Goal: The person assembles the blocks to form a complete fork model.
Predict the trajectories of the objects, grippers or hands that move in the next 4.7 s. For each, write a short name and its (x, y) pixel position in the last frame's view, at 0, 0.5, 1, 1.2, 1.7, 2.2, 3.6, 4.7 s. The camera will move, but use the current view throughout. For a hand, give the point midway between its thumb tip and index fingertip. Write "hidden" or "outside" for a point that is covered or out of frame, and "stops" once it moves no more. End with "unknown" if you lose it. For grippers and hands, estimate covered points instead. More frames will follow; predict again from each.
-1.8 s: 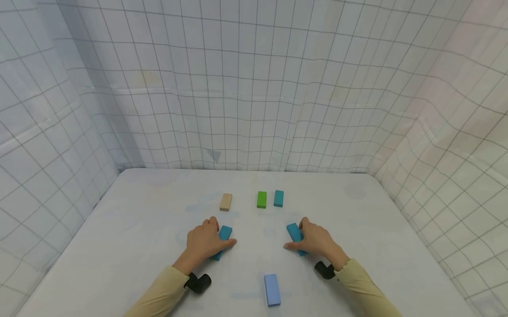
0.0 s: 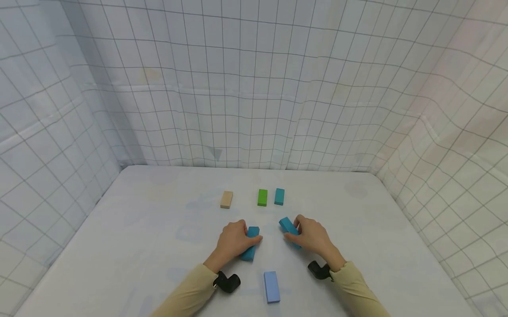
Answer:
long teal block: (251, 244) (255, 243) (259, 243) (260, 243) (259, 243) (261, 242) stops
long teal block: (291, 232) (290, 230) (287, 226) (286, 225) (285, 222) (281, 215) (265, 217) (263, 217)
left hand: (245, 237) (251, 237) (250, 238) (250, 238) (251, 243) (252, 250) stops
right hand: (282, 232) (281, 230) (278, 227) (276, 225) (274, 222) (271, 217) (256, 218) (262, 219)

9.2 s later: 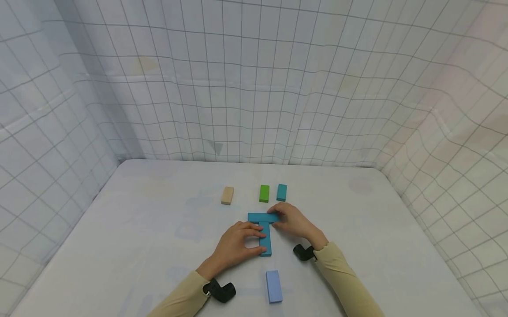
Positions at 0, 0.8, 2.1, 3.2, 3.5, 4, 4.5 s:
light blue block: (274, 286) (274, 286) (274, 286) (283, 266) (283, 267) (279, 271) (274, 274)
right hand: (262, 219) (265, 228) (265, 287) (275, 268) (275, 267) (271, 271) (267, 276)

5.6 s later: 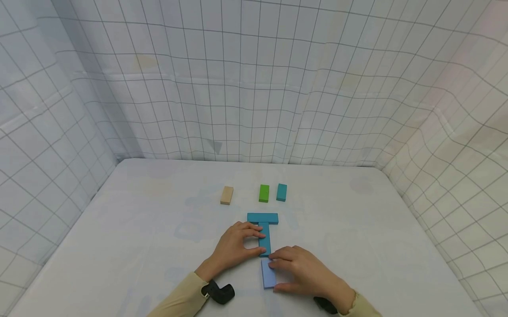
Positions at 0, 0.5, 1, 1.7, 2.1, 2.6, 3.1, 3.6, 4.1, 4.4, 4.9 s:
left hand: (258, 243) (258, 243) (258, 243) (257, 243) (258, 243) (257, 243) (258, 245) (257, 248) (257, 249) (258, 253) (259, 260)

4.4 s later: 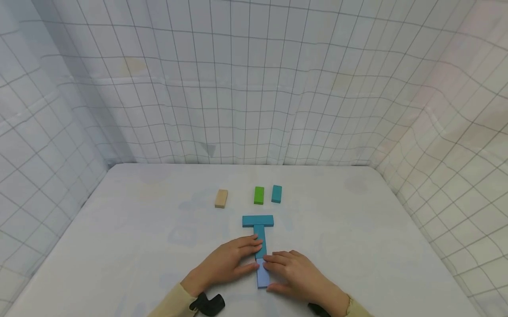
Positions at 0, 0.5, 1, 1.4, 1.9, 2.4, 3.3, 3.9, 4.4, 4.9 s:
left hand: (253, 256) (254, 263) (257, 264) stops
right hand: (257, 277) (257, 277) (257, 276) (257, 277) (257, 278) (258, 274) (267, 197) (268, 195) (268, 198) (268, 203)

